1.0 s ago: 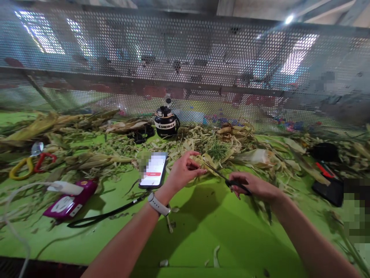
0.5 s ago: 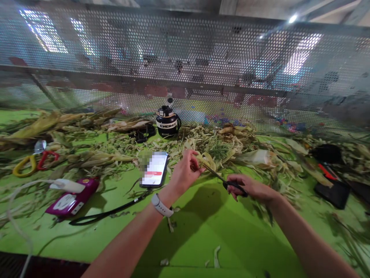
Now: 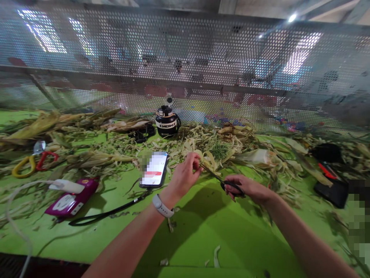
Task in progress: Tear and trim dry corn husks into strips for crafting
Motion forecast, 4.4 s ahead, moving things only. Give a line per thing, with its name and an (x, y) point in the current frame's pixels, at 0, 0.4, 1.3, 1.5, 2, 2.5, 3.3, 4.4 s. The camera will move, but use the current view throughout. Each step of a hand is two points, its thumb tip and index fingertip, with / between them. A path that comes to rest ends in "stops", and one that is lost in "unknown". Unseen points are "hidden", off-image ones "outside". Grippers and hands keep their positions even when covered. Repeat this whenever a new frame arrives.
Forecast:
black scissors: (224, 183) (221, 181) (212, 185) (212, 184) (234, 168) (244, 178) hidden hidden
pale corn husk strips: (208, 161) (207, 160) (206, 160) (206, 160) (207, 160) (209, 168) (219, 165) (208, 169)
left hand: (200, 168)/(200, 160) (199, 166)/(201, 161) (197, 166)/(198, 159) (197, 166)/(199, 159) (200, 165)/(194, 152) (200, 165)/(197, 146) (212, 173)/(204, 148) (208, 164)/(205, 170)
right hand: (223, 188)/(227, 192) (221, 184)/(224, 192) (209, 182)/(211, 196) (209, 183)/(211, 195) (227, 169)/(229, 175) (247, 181)/(248, 178) (226, 159)/(223, 163) (214, 163)/(215, 166)

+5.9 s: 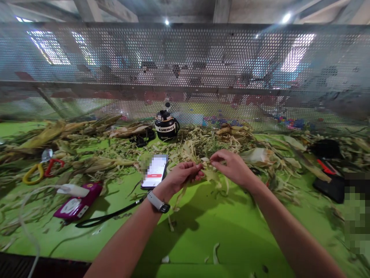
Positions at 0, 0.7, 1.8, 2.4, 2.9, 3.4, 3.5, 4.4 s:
pale corn husk strips: (207, 168) (201, 168) (201, 167) (211, 177) (212, 181) (217, 183) (216, 181) (204, 166)
left hand: (202, 167)/(200, 170) (197, 160)/(196, 159) (199, 160)/(197, 167) (209, 179)/(213, 176) (213, 187)/(213, 188) (211, 184)/(209, 184) (211, 184)/(211, 185) (205, 167)/(204, 167)
right hand: (213, 163)/(211, 161) (207, 165)/(204, 165) (204, 169)/(201, 165) (214, 171)/(208, 171) (212, 172)/(208, 172) (218, 160)/(230, 167) (218, 158)/(231, 167) (210, 158)/(207, 164)

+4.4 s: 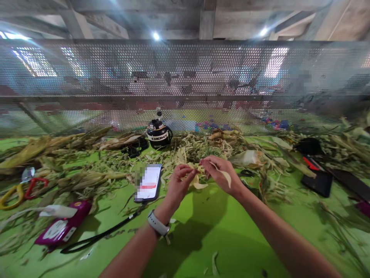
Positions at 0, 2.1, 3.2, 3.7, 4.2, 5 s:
pale corn husk strips: (198, 172) (196, 174) (198, 171) (203, 181) (201, 191) (193, 180)
right hand: (202, 164)/(200, 170) (202, 164)/(206, 174) (203, 166)/(205, 173) (206, 182)/(196, 173) (209, 168)/(205, 169) (208, 172)/(195, 161)

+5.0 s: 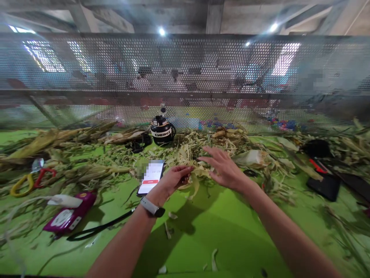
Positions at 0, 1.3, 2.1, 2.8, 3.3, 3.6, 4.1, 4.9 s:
pale corn husk strips: (195, 177) (203, 170) (195, 165) (194, 168) (194, 168) (198, 169) (202, 171) (202, 169)
left hand: (196, 169)/(193, 173) (201, 171)/(203, 173) (194, 167)/(190, 166) (195, 170)/(191, 169) (194, 166)/(193, 166) (199, 171)/(200, 171) (199, 176)/(199, 174) (199, 173)/(191, 170)
right hand: (210, 170)/(198, 158) (206, 165)/(206, 168) (208, 161)/(211, 164) (200, 172)/(198, 170) (200, 174)/(200, 176) (204, 171)/(206, 173) (205, 162)/(208, 167) (225, 156)/(219, 147)

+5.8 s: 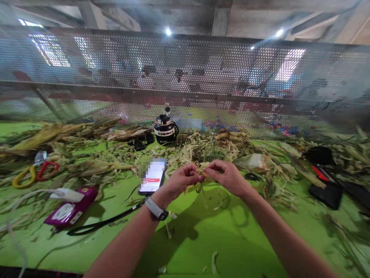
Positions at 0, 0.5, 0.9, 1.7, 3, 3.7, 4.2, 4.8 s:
left hand: (204, 179)/(198, 175) (206, 183)/(200, 176) (206, 183)/(201, 177) (207, 184)/(202, 178) (204, 171)/(202, 176) (203, 170)/(200, 177) (195, 162)/(194, 170) (201, 166)/(198, 171)

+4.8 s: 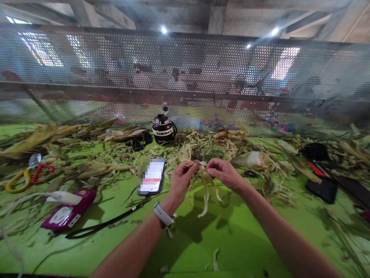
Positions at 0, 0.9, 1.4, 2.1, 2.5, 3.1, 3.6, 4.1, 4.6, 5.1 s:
pale corn husk strips: (203, 172) (202, 170) (206, 172) (209, 174) (208, 173) (207, 169) (198, 169) (198, 168) (200, 165) (203, 165)
left hand: (201, 165)/(197, 170) (200, 164)/(197, 173) (209, 174)/(203, 183) (211, 175)/(212, 184) (207, 170)/(207, 173) (206, 170)/(206, 172) (194, 162)/(197, 158) (195, 161)/(198, 160) (200, 164)/(200, 164) (204, 167)/(203, 170)
right hand: (207, 171)/(207, 173) (206, 169)/(207, 172) (209, 165)/(209, 175) (210, 160)/(208, 174) (208, 174)/(208, 171) (213, 160)/(212, 157) (196, 182)/(201, 182) (199, 194)/(198, 200) (207, 168)/(209, 172) (203, 173)/(205, 178)

